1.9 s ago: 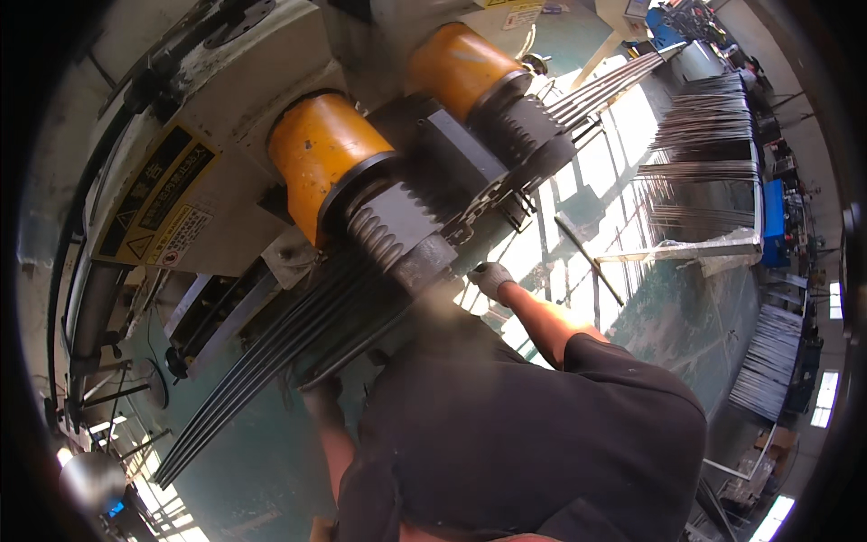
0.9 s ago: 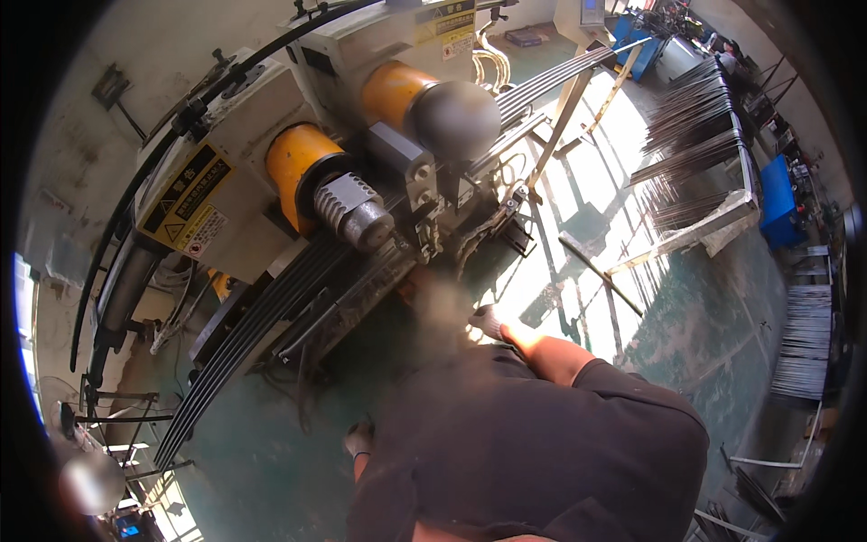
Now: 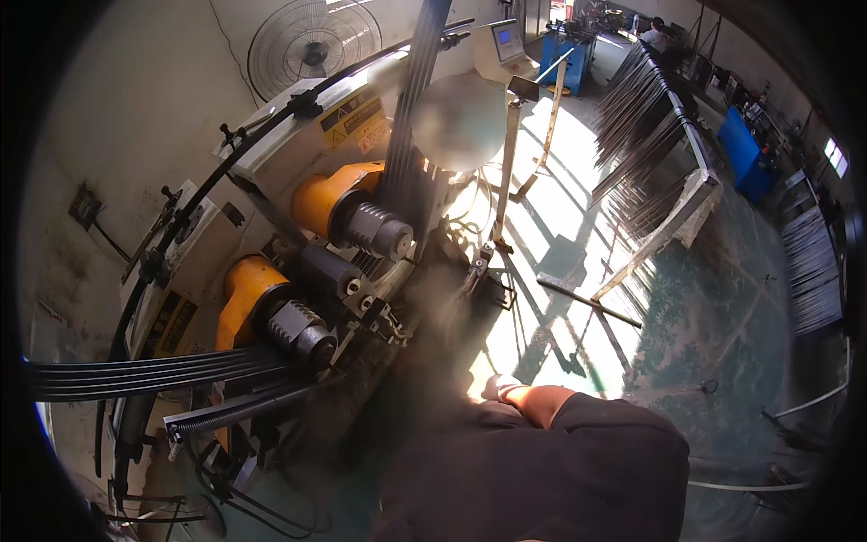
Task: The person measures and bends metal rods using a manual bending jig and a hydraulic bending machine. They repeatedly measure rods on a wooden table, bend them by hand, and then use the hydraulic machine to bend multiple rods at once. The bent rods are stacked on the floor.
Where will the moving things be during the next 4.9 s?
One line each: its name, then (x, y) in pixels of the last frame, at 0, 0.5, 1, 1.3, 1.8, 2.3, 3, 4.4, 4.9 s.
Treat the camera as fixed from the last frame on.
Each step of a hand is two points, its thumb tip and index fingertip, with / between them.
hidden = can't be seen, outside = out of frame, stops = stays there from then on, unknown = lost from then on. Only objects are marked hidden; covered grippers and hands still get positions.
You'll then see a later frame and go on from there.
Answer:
bundle of dark metal tubes: (352, 306) (352, 306) (352, 306) (352, 306) (341, 306) (346, 308) (348, 322) (510, 535) outside
left hand: (394, 460)/(394, 461) (395, 455)/(395, 455) (373, 461)/(374, 455) (279, 423)/(270, 406) (135, 256)/(131, 241) (102, 213)/(106, 212) (107, 238)/(106, 239) unknown
right hand: (483, 393)/(491, 391) (488, 394)/(494, 396) (465, 365)/(469, 363) (417, 307)/(414, 302) (366, 264)/(357, 266) (364, 263)/(356, 264) (361, 281)/(350, 264) (430, 467)/(410, 461) outside

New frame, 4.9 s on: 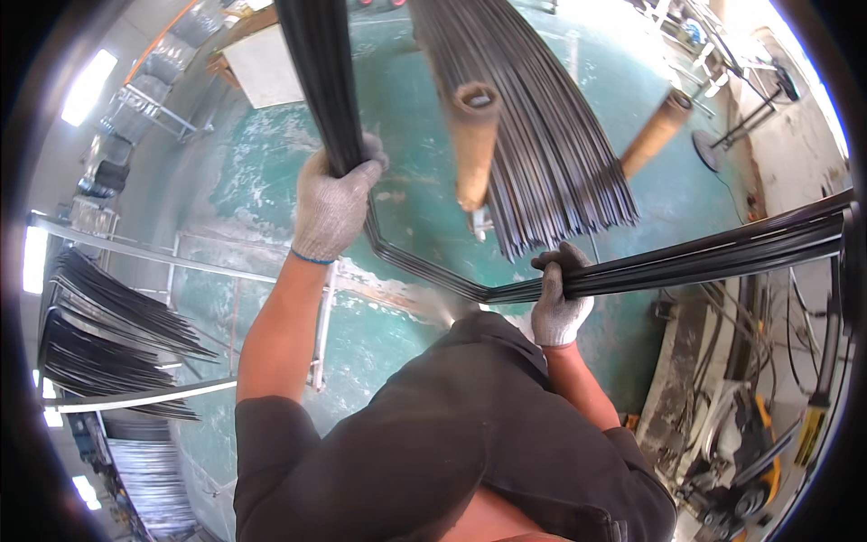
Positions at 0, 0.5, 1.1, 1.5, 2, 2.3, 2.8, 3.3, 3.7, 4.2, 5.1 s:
bundle of dark metal tubes: (433, 275) (318, 156) (361, 81) (390, 66) (408, 61) (415, 69) (419, 73) (413, 62) (413, 62) (413, 62) hidden
U-shaped dark metal tube: hidden hidden hidden hidden hidden hidden hidden (401, 39) (345, 18) (328, 11) (312, 18)
left hand: (376, 169)/(379, 153) (271, 110)/(273, 107) (346, 40)/(347, 39) (377, 33)/(379, 31) (405, 34)/(407, 34) (412, 43)/(415, 44) (418, 45)/(417, 46) (398, 24)/(400, 24) (361, 17)/(362, 19) outside (286, 28)/(284, 32)
right hand: (557, 265)/(566, 246) (418, 80)/(413, 90) (423, 76)/(422, 85) (423, 82)/(427, 91) (431, 77)/(433, 82) (429, 85)/(432, 93) (430, 90)/(434, 100) (417, 46)/(417, 56) outside outside (318, 1)/(322, 4)

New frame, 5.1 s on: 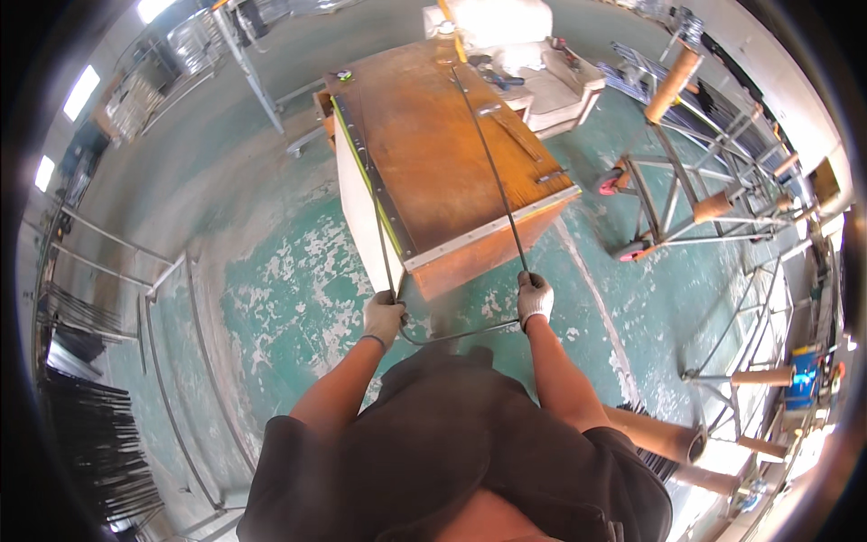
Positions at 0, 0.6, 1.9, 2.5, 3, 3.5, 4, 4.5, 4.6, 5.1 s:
U-shaped dark metal tube: (461, 333) (467, 240) (472, 241) (472, 241) (474, 242) (496, 209) (485, 210) (473, 229) (474, 232) (474, 239)
left hand: (402, 306)/(399, 296) (414, 244)/(410, 234) (450, 258)/(451, 252) (452, 259)/(448, 255) (447, 258)/(447, 256) (444, 254)/(444, 250) (427, 218)/(424, 215) (456, 248)/(457, 242) (454, 250)/(455, 244) (452, 257)/(452, 252)
right hand: (522, 274)/(524, 279) (502, 190)/(507, 195) (496, 231)/(500, 229) (497, 231)/(500, 230) (503, 222)/(507, 213) (529, 155)/(534, 156) (436, 224)/(434, 214) (499, 227)/(496, 220) (498, 229)/(496, 223) (496, 231)/(495, 230)

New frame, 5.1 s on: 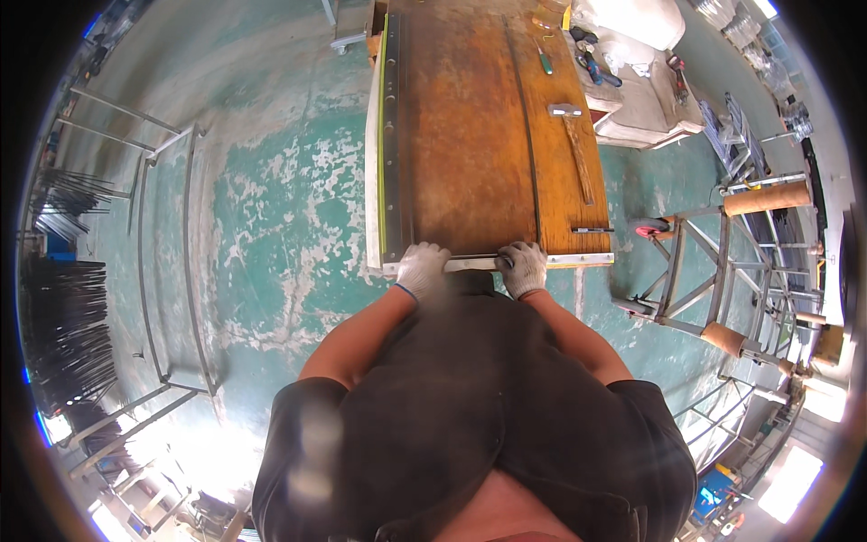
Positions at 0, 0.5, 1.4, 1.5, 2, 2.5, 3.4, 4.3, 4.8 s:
right hand: (501, 258)/(502, 255) (499, 258)/(501, 252) (498, 259)/(498, 253) (498, 259)/(498, 253) (495, 260)/(495, 253) (528, 243)/(537, 233) (532, 237)/(539, 234) (491, 265)/(490, 256) (487, 265)/(491, 258)

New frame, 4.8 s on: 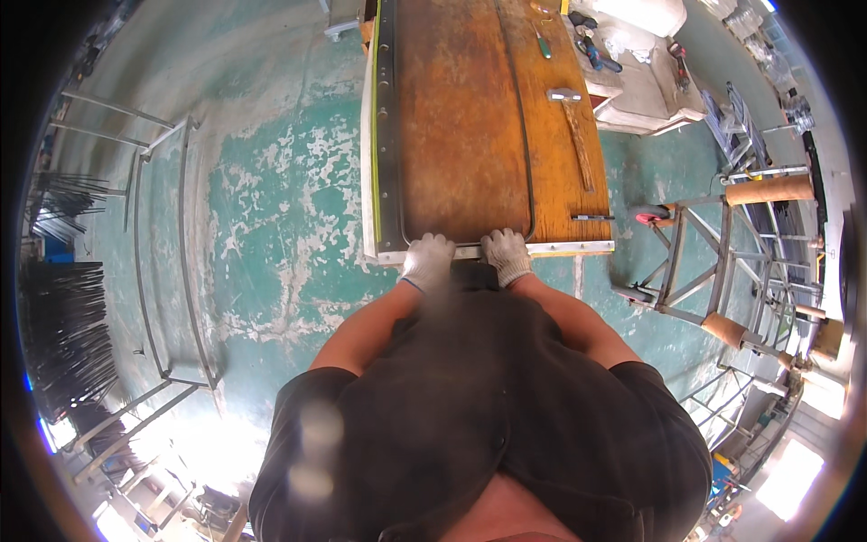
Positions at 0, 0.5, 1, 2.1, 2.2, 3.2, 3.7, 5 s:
U-shaped dark metal tube: (467, 244) (469, 244) (469, 244) (341, 387) (325, 392) (373, 469) (413, 464) (430, 419)
left hand: (445, 259)/(446, 251) (446, 259)/(446, 252) (441, 262)/(442, 252) (197, 391)/(206, 360) (194, 399)/(202, 370) (359, 497)/(358, 496) (434, 490)/(432, 492) (475, 455)/(481, 447)
right hand: (485, 253)/(489, 246) (483, 255)/(490, 246) (525, 221)/(533, 207) (356, 366)/(349, 371) (348, 370)/(341, 374) (367, 448)/(368, 447) (338, 476)/(335, 474) (323, 504)/(322, 505)

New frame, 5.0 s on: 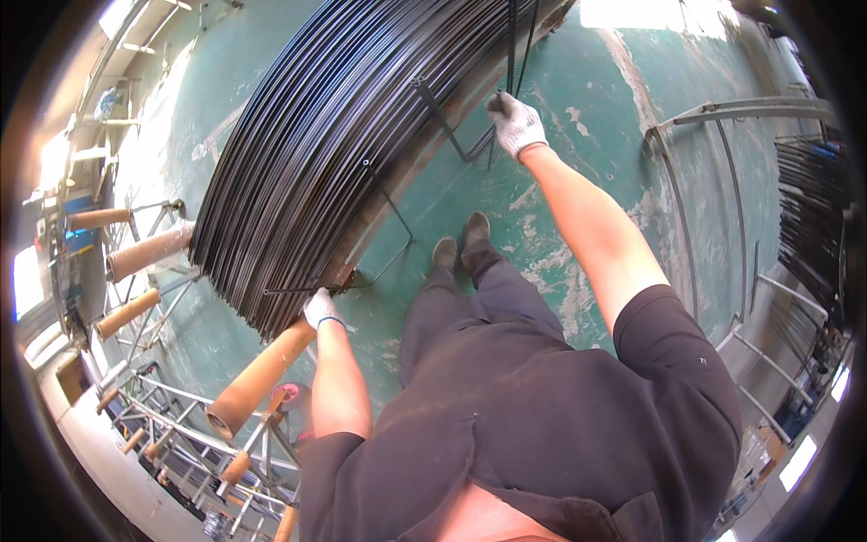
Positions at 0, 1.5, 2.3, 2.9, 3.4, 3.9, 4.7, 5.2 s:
U-shaped dark metal tube: (390, 262) (457, 516) hidden hidden hidden hidden hidden hidden
U-shaped dark metal tube: (492, 152) (496, 463) (435, 454) (446, 470) (451, 468) (449, 465) (450, 468) (445, 472)
left hand: (323, 287)/(323, 293) (563, 518)/(573, 500) (482, 471)/(488, 466) (468, 468)/(472, 470) (463, 458)/(466, 461) (463, 455)/(467, 457) (465, 457)/(467, 457) (468, 461)/(470, 463)
right hand: (491, 112)/(490, 101) (550, 437)/(560, 423) (424, 486)/(424, 480) (427, 473)/(431, 476) (432, 468)/(433, 468) (431, 467)/(436, 468) (432, 471)/(433, 473) (416, 490)/(417, 489)

